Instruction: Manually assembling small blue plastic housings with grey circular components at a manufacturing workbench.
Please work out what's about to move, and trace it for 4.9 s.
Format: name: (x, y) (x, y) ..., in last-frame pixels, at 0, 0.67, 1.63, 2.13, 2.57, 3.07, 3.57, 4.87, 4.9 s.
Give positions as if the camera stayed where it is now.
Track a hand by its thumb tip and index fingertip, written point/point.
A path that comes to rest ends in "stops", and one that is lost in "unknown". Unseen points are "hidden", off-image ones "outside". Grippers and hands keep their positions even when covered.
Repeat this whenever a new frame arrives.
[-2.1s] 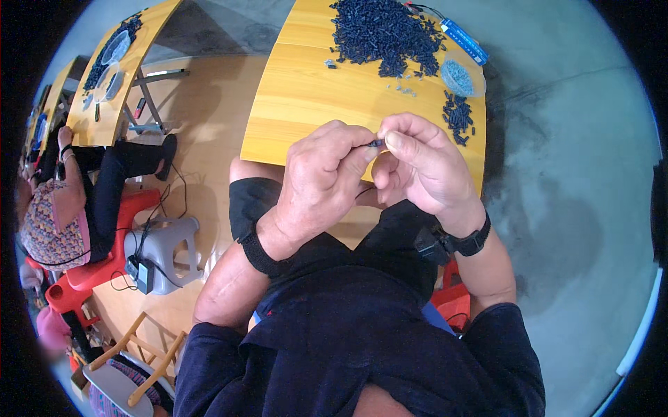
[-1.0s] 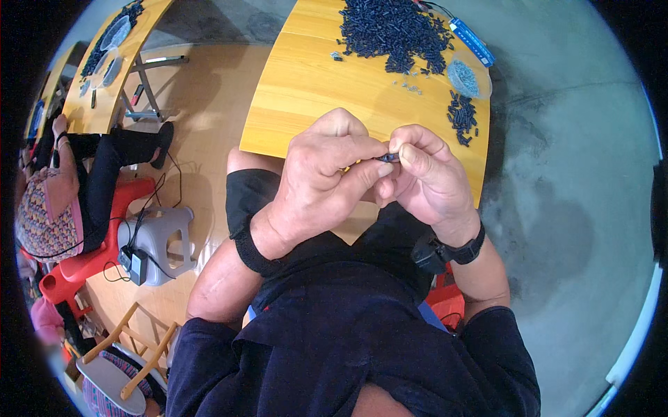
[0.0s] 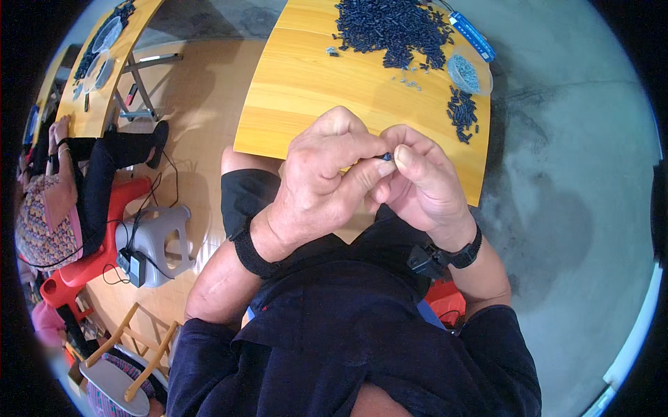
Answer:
dark blue plastic housing assembly: (385, 157) (387, 163) (365, 167) (368, 168) (366, 170) (363, 163) stops
left hand: (382, 165)/(384, 153) (386, 172)/(389, 161) (365, 179)/(367, 174) (370, 181)/(369, 171) (366, 177)/(367, 164) (363, 171)/(362, 160) (361, 171)/(360, 163) (364, 173)/(364, 161) (364, 170)/(364, 156)
right hand: (405, 145)/(386, 148) (397, 145)/(363, 177) (371, 151)/(363, 196) (379, 150)/(350, 183) (383, 149)/(346, 171) (378, 164)/(370, 156) (374, 166)/(372, 162) (367, 159)/(367, 160) (372, 155)/(373, 156)

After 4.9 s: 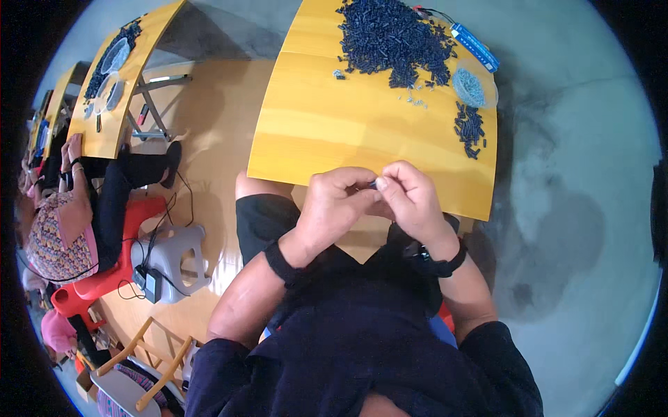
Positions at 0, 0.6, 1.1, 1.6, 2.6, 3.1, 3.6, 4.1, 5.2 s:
dark blue plastic housing assembly: (372, 185) hidden hidden hidden (441, 132) stops
small dark blue plastic housing: hidden hidden hidden hidden (360, 162) (363, 181) (358, 180) hidden (352, 158)
left hand: (374, 193)/(374, 180) (329, 146)/(329, 145) (332, 148)/(332, 146) (333, 147)/(332, 146) (360, 168)/(362, 161) (349, 179)/(360, 172) (343, 176)/(359, 175) (348, 198)/(352, 193) (350, 163)/(353, 158)
right hand: (382, 178)/(382, 179) (419, 114)/(420, 107) (374, 76)/(375, 70) (381, 79)/(383, 76) (367, 172)/(368, 164) (364, 190)/(367, 181) (363, 190)/(366, 181) (360, 202)/(352, 194) (400, 97)/(401, 98)

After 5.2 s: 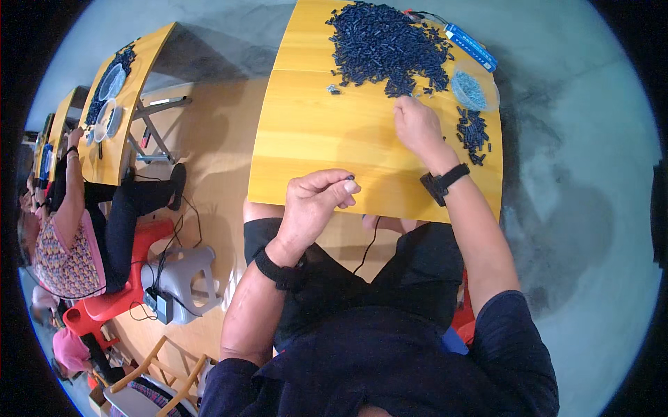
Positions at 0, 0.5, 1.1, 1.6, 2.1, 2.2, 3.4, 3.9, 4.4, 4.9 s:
small dark blue plastic housing: (351, 178) (350, 176) (352, 179) (368, 179) (371, 188) (370, 189) (372, 201) (357, 196) (345, 191) (343, 194)
small grey circular component: hidden (386, 136) (386, 156) (373, 181) (379, 191) (382, 191) (374, 204) (359, 196) (347, 190) (345, 193)
left hand: (349, 184)/(352, 179) (350, 181)/(354, 178) (352, 186)/(356, 180) (364, 184)/(377, 191) (371, 194)/(379, 199) (369, 196)/(377, 198) (369, 208)/(371, 203) (363, 204)/(373, 203) (342, 197)/(350, 194) (341, 199)/(346, 193)
right hand: (398, 109)/(399, 110) (394, 137)/(386, 133) (398, 156)/(389, 151) (381, 186)/(374, 183) (385, 196)/(380, 193) (387, 194)/(381, 192) (385, 205)/(382, 198) (373, 210)/(364, 195) (360, 182)/(354, 170) (352, 91)/(351, 88)

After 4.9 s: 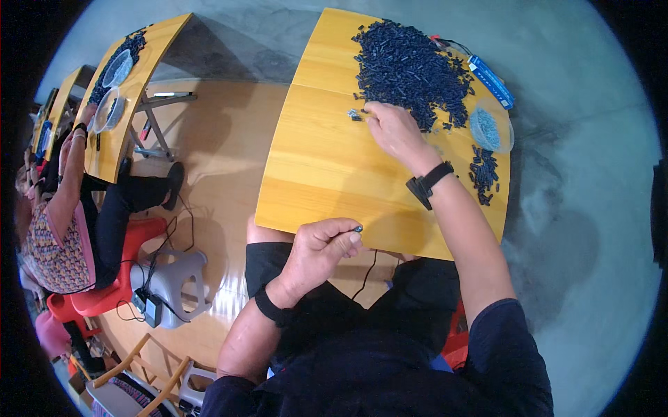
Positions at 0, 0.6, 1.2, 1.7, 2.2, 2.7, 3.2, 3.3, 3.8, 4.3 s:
small dark blue plastic housing: (357, 229) (358, 228) (359, 228) (360, 218) (364, 223) (370, 251) (374, 255) (375, 255) (376, 250) (372, 247)
small grey circular component: (359, 228) (360, 228) (361, 227) (362, 218) (366, 222) (373, 251) (378, 254) (379, 254) (379, 250) (375, 247)
small dark blue plastic sleeve: hidden (375, 116) (380, 120) (380, 114) (397, 174) (388, 244) (386, 253) (387, 253) (384, 248) (384, 245)
left hand: (355, 235)/(360, 228) (357, 236)/(360, 228) (358, 236)/(360, 226) (359, 227)/(361, 217) (364, 233)/(368, 221) (368, 260)/(371, 248) (371, 263)/(376, 252) (371, 263)/(375, 251) (369, 259)/(374, 249) (367, 255)/(372, 247)
right hand: (373, 118)/(372, 113) (377, 118)/(382, 120) (386, 126)/(391, 124) (388, 123)/(392, 126) (407, 166)/(399, 173) (407, 231)/(392, 242) (405, 246)/(389, 249) (404, 247)/(390, 249) (402, 241)/(387, 240) (404, 239)/(388, 240)

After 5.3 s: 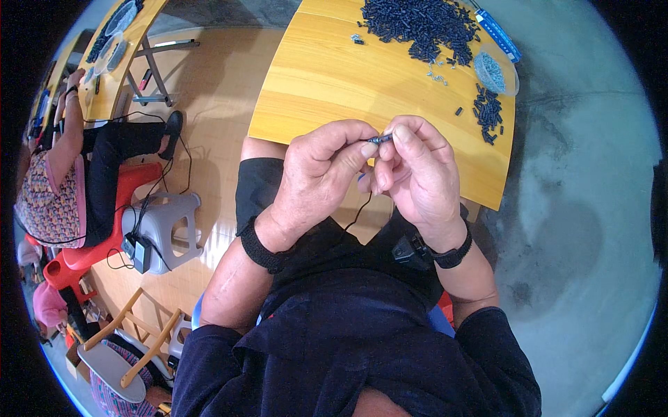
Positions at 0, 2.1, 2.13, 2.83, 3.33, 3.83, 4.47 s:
small dark blue plastic housing: (374, 140) (371, 151) (371, 151) (369, 148) (370, 150) stops
small dark blue plastic sleeve: (386, 138) (382, 148) (382, 148) (380, 145) (378, 148) stops
left hand: (367, 148)/(373, 139) (371, 157)/(374, 150) (371, 158)/(374, 149) (370, 153)/(373, 147) (371, 158)/(372, 144) (374, 163)/(377, 147) (374, 164)/(375, 148)
right hand: (408, 129)/(391, 131) (394, 137)/(385, 145) (395, 137)/(386, 146) (394, 135)/(384, 139) (392, 139)/(379, 140) (398, 140)/(385, 141) (394, 142)/(381, 145)

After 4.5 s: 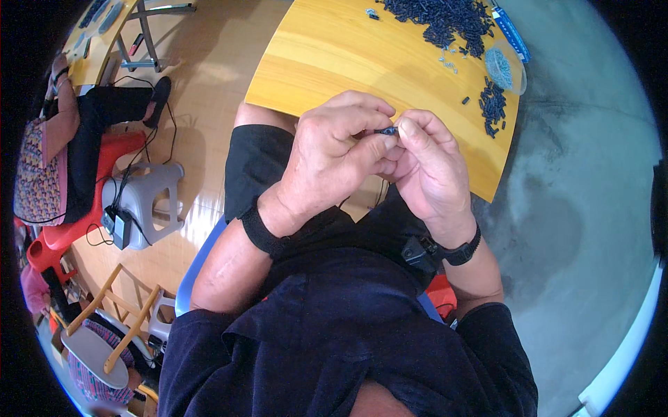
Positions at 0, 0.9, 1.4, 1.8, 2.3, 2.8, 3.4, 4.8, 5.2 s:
small dark blue plastic housing: (384, 131) (393, 137) (393, 138) (401, 142) (400, 141) (399, 140) (417, 136) (416, 134) (409, 142)
small dark blue plastic sleeve: (394, 130) (402, 136) (399, 137) (407, 141) hidden hidden (427, 132) (423, 133) (423, 142)
left hand: (388, 143)/(391, 126) (393, 147)/(401, 134) (393, 149)/(399, 134) (401, 154)/(412, 140) (392, 151)/(410, 138) (401, 151)/(416, 148) (415, 147)/(419, 121) (411, 146)/(417, 130) (406, 151)/(416, 129)
right hand: (413, 122)/(398, 123) (419, 119)/(392, 148) (417, 123)/(387, 152) (413, 123)/(385, 169) (401, 132)/(382, 169) (414, 129)/(371, 165) (436, 121)/(398, 132) (437, 121)/(388, 120) (441, 126)/(390, 123)

